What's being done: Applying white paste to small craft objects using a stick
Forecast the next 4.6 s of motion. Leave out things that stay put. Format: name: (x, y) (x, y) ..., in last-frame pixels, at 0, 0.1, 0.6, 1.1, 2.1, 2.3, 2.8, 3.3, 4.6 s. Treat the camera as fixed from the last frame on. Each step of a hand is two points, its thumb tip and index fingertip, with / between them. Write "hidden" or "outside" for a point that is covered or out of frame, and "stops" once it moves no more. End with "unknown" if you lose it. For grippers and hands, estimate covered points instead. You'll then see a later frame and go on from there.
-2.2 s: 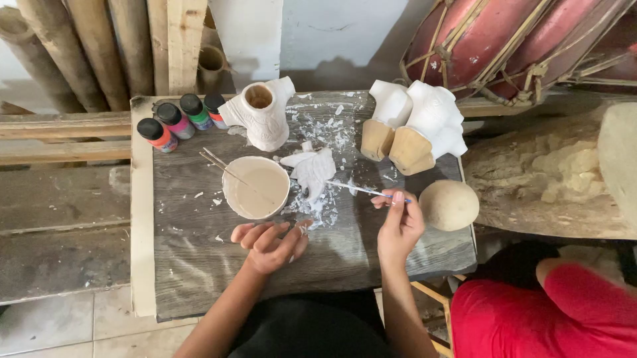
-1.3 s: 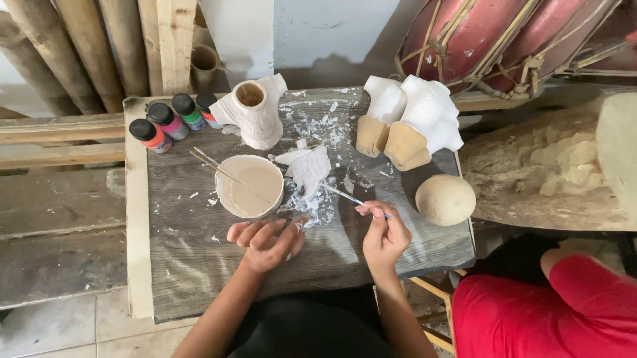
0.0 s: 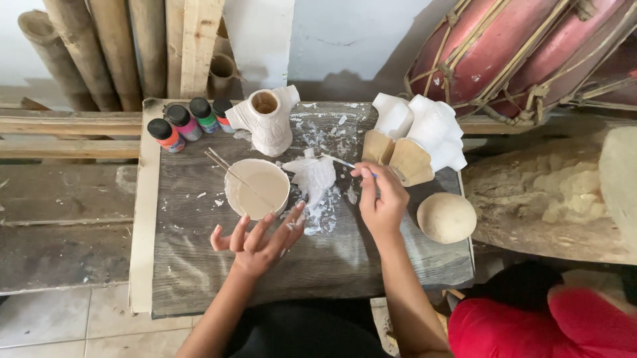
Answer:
thin blue-handled paintbrush: (348, 164) (341, 162) (354, 177) (389, 207) (400, 228) (400, 228) (399, 229) (396, 230) (374, 204)
small paste-coated carved piece: (314, 175) (314, 175) (314, 175) (314, 175) (314, 175) (314, 175) (314, 175) (327, 194) (323, 191)
left hand: (301, 220)/(299, 209) (301, 219)/(296, 207) (308, 223)/(280, 209) (331, 201)/(338, 186) (346, 196)/(347, 176) (345, 190)/(350, 175) (338, 168)/(341, 166) (315, 156)/(317, 158) (332, 166)/(324, 152)
right hand: (366, 166)/(356, 167) (353, 159)/(346, 162) (372, 173)/(363, 177) (417, 207)/(403, 207) (428, 233)/(414, 231) (428, 233)/(414, 232) (427, 234)/(414, 231) (427, 234)/(413, 233) (405, 214)/(389, 213)

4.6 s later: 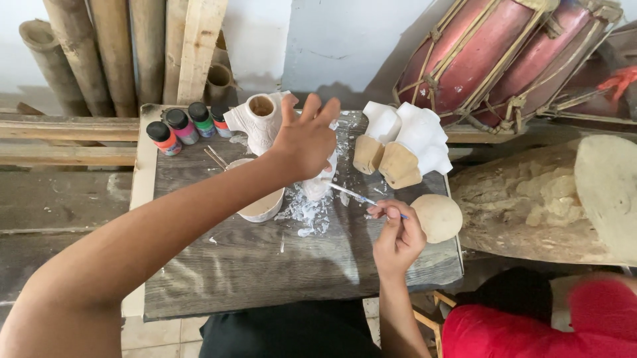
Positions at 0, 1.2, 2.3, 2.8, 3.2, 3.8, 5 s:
thin blue-handled paintbrush: (365, 199) (350, 196) (375, 201) (374, 198) (371, 206) (356, 211) (348, 214)
small paste-coated carved piece: (317, 183) (325, 186) (324, 186) (325, 186) (325, 185) (327, 177) (329, 170)
right hand: (395, 208)/(380, 207) (364, 204)/(353, 205) (403, 207)/(384, 208) (404, 202)/(386, 203) (402, 208)/(384, 210) (374, 219)/(362, 221) (370, 232)/(355, 229)

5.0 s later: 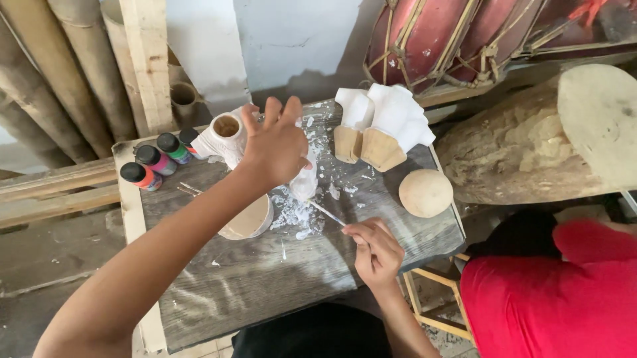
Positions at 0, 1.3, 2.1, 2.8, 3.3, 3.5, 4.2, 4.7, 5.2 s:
thin blue-handled paintbrush: (333, 218) (353, 192) (351, 188) (346, 179) (345, 174) (346, 164) (355, 161) (358, 166) (339, 173)
left hand: (305, 167)/(298, 159) (297, 184)/(294, 180) (296, 189)/(291, 187) (300, 186)/(299, 185) (299, 186)/(297, 185) (300, 183)/(298, 185) (296, 182)/(293, 186) (294, 181)/(292, 188) (295, 185)/(292, 191)
right hand: (358, 231)/(344, 230) (383, 203)/(370, 202) (378, 192)/(367, 191) (372, 182)/(360, 182) (372, 177)/(360, 175) (371, 167)/(360, 167) (381, 163)/(371, 167) (378, 165)/(367, 169) (359, 175)/(352, 178)

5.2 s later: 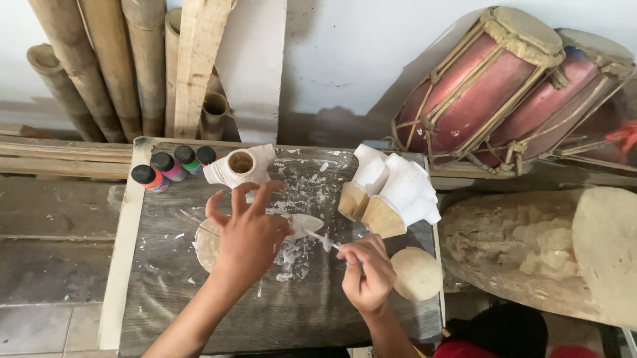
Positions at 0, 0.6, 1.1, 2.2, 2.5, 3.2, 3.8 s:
thin blue-handled paintbrush: (331, 244) (346, 245) (345, 243) (339, 240) (342, 244) (341, 254) (330, 263)
left hand: (288, 235)/(282, 241) (291, 235)/(285, 240) (289, 243)/(286, 250) (288, 238)/(284, 244) (291, 236)/(285, 241) (291, 227)/(289, 227) (290, 225)/(287, 224)
right hand: (349, 252)/(342, 251) (364, 254)/(355, 248) (363, 246)/(350, 247) (352, 239)/(339, 239) (356, 245)/(344, 246) (362, 264)/(350, 261) (346, 269)/(336, 267)

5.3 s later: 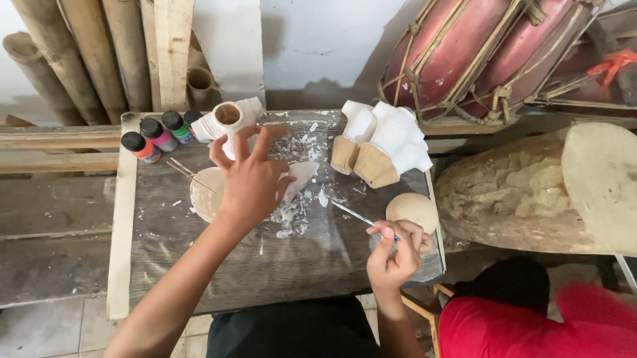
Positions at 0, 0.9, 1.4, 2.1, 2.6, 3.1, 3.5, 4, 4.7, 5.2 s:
thin blue-handled paintbrush: (363, 219) (379, 218) (363, 201) (348, 188) (346, 190) (348, 191) (349, 190) (373, 200) (424, 192) (344, 213)
small paste-coated carved piece: (299, 177) (300, 200) (301, 205) stops
hollow white carved puppet torso: (228, 122) (228, 122) (215, 93) hidden hidden hidden hidden hidden hidden hidden
left hand: (286, 182)/(281, 177) (297, 181)/(285, 155) (282, 177)/(285, 170) (255, 172)/(265, 151) (287, 190)/(290, 169) (290, 193)/(291, 178) (274, 188)/(291, 181) (289, 182)/(294, 172) (251, 168)/(243, 165) (244, 191)/(243, 181)
right hand: (387, 225)/(372, 227) (409, 225)/(388, 227) (389, 205)/(376, 205) (372, 193)/(361, 193) (367, 196)/(353, 199) (366, 196)/(354, 195) (371, 198)/(359, 195) (395, 209)/(382, 206) (459, 206)/(443, 203) (369, 216)/(357, 214)

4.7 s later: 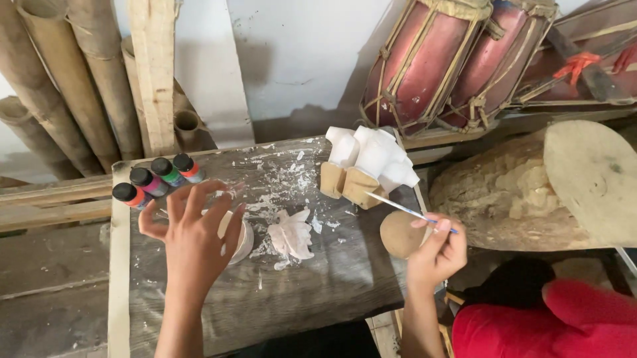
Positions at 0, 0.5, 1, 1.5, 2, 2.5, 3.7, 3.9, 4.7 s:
thin blue-handled paintbrush: (411, 212) (337, 241) (313, 222) (226, 219) (247, 212) (267, 206) (313, 233) (306, 229) (302, 220)
left hand: (240, 208)/(232, 206) (235, 233)/(233, 223) (220, 256)/(184, 235) (234, 253)/(190, 221) (237, 261)/(194, 227) (240, 261)/(199, 230) (264, 274)/(236, 257) (274, 271)/(246, 271) (264, 270)/(258, 253)
right hand: (446, 222)/(431, 221) (361, 241)/(349, 240) (334, 215)/(326, 222) (229, 223)/(228, 224) (227, 225)/(234, 224) (290, 182)/(279, 191) (330, 222)/(321, 230) (327, 222)/(317, 225) (321, 209)/(312, 218)

